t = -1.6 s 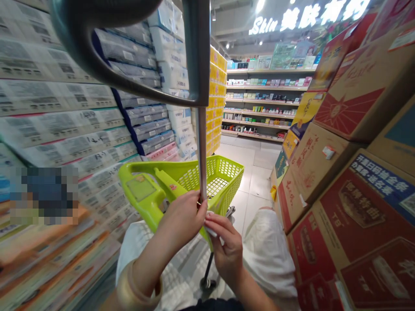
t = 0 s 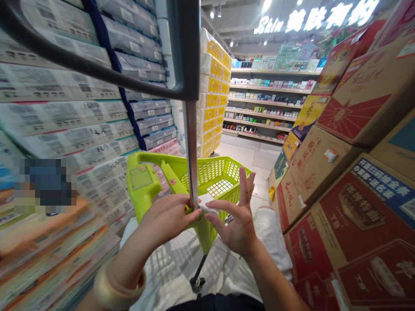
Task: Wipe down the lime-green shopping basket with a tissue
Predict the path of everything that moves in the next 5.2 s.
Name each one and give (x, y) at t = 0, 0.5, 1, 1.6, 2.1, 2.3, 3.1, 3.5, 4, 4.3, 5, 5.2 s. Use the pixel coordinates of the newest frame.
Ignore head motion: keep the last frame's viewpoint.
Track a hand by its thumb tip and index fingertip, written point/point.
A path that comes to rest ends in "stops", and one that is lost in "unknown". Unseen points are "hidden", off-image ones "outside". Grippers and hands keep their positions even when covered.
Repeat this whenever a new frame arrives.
white tissue: (207, 203) (208, 205) (212, 202) (196, 209) (205, 204) (192, 209) (204, 205) (191, 217) (196, 212) (215, 209) (203, 205) (219, 203)
right hand: (208, 212)/(207, 206) (204, 216)/(205, 192) (215, 208)/(204, 198) (207, 215)/(194, 205) (209, 212)/(196, 202) (203, 214)/(190, 204) (212, 213)/(199, 202) (202, 223)/(188, 214) (202, 225)/(190, 215) (222, 216)/(211, 206) (211, 211)/(201, 201) (222, 210)/(212, 199)

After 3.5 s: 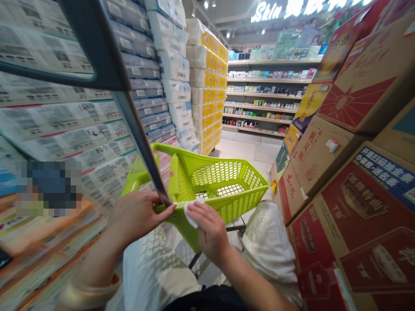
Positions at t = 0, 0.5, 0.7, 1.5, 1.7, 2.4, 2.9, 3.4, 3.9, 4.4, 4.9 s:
lime-green shopping cart: (204, 185) (203, 186) (203, 183) (200, 184) (198, 184) (195, 184) (192, 185) (189, 186) stops
white tissue: (191, 213) (196, 208) (216, 205) (203, 201) (219, 198) (206, 201) (215, 200) (220, 199) (212, 201) (203, 207) (208, 206)
left hand: (175, 203)/(168, 206) (187, 213)/(197, 199) (198, 202)/(204, 191) (194, 201)/(192, 203) (191, 202)/(189, 204) (199, 201)/(196, 205) (196, 204)/(192, 207) (193, 209)/(190, 211) stops
right hand: (203, 219)/(188, 210) (203, 221)/(191, 211) (223, 211)/(212, 201) (212, 207)/(201, 197) (223, 205)/(212, 195) (215, 208)/(204, 198) (220, 209)/(209, 199) (222, 209)/(211, 198) (219, 210)/(208, 199) (215, 213)/(203, 202) (217, 213)/(206, 202)

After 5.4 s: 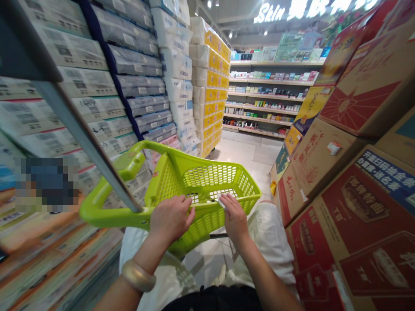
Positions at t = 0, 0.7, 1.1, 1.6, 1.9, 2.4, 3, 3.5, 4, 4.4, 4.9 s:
white tissue: (221, 200) (214, 201) (215, 202) (213, 203) (209, 201) (205, 204) (225, 200) (233, 197) (231, 199) (241, 197) (238, 199)
left hand: (193, 207)/(188, 210) (205, 205)/(206, 191) (208, 211)/(210, 199) (206, 211)/(207, 196) (197, 209)/(193, 203) (199, 208)/(196, 206) (200, 209)/(197, 207) (200, 208)/(196, 207) stops
right hand: (225, 208)/(215, 197) (222, 208)/(213, 199) (224, 208)/(215, 198) (222, 210)/(212, 199) (217, 208)/(206, 198) (216, 209)/(205, 200) (228, 207)/(217, 197) (234, 204)/(225, 194) (236, 205)/(226, 195) (243, 204)/(235, 194) (240, 206)/(232, 195)

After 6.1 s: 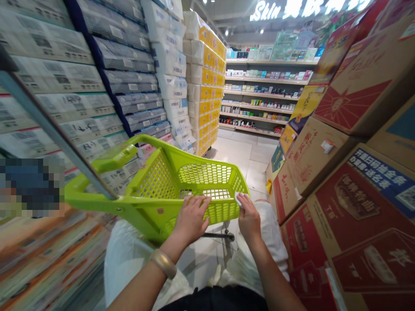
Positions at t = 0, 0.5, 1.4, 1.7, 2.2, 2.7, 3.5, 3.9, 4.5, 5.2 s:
lime-green shopping cart: (178, 184) (177, 185) (177, 185) (178, 185) (178, 185) (177, 185) (178, 186) (178, 186) (178, 185) (189, 181)
white tissue: (238, 199) (239, 198) (242, 198) (222, 202) (224, 200) (231, 200) (218, 203) (215, 205) (231, 201) (246, 206)
right hand: (239, 207)/(231, 196) (241, 207)/(233, 195) (242, 207)/(235, 195) (229, 210)/(220, 199) (229, 209)/(221, 197) (234, 208)/(225, 196) (226, 210)/(217, 200) (224, 211)/(214, 200) (236, 209)/(227, 198) (250, 211)/(243, 204)

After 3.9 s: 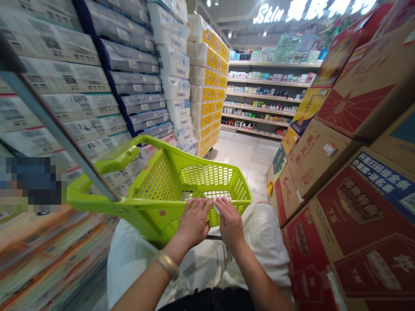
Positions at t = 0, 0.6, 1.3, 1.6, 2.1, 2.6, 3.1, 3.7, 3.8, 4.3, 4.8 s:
lime-green shopping cart: (180, 186) (181, 185) (192, 181) (196, 181) (199, 179) stops
white tissue: (217, 206) (233, 202) (248, 208) (238, 211) (219, 219) (224, 213) (229, 208) (220, 213) (203, 225) (213, 219) (220, 217)
left hand: (208, 220)/(216, 201) (208, 221)/(215, 203) (207, 213)/(213, 202) (201, 204)/(207, 192) (204, 216)/(207, 197) (208, 229)/(211, 212) (201, 225)/(203, 213) (202, 227)/(203, 221) (202, 227)/(203, 221) (200, 228)/(200, 227) (199, 229)/(200, 227)
right hand: (226, 212)/(217, 201) (238, 210)/(229, 199) (252, 212)/(245, 206) (243, 218)/(235, 209) (226, 227)/(213, 218) (230, 221)/(218, 212) (232, 217)/(221, 208) (225, 222)/(214, 212) (216, 228)/(203, 220) (223, 226)/(210, 217) (226, 225)/(213, 216)

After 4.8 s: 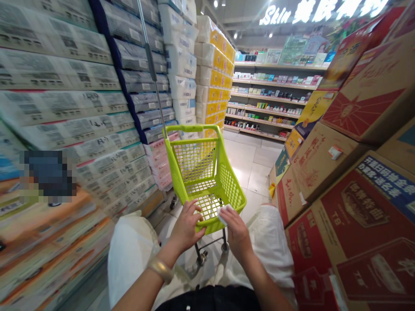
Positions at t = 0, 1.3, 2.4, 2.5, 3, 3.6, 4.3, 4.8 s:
white tissue: (223, 215) (221, 216) (222, 216) (211, 223) (220, 216) (235, 209) (212, 222) (218, 218)
right hand: (229, 224)/(217, 214) (226, 224)/(215, 214) (230, 224)/(219, 214) (224, 228)/(212, 219) (228, 225)/(217, 216) (239, 218)/(229, 208) (223, 230)/(211, 221) (227, 228)/(215, 219)

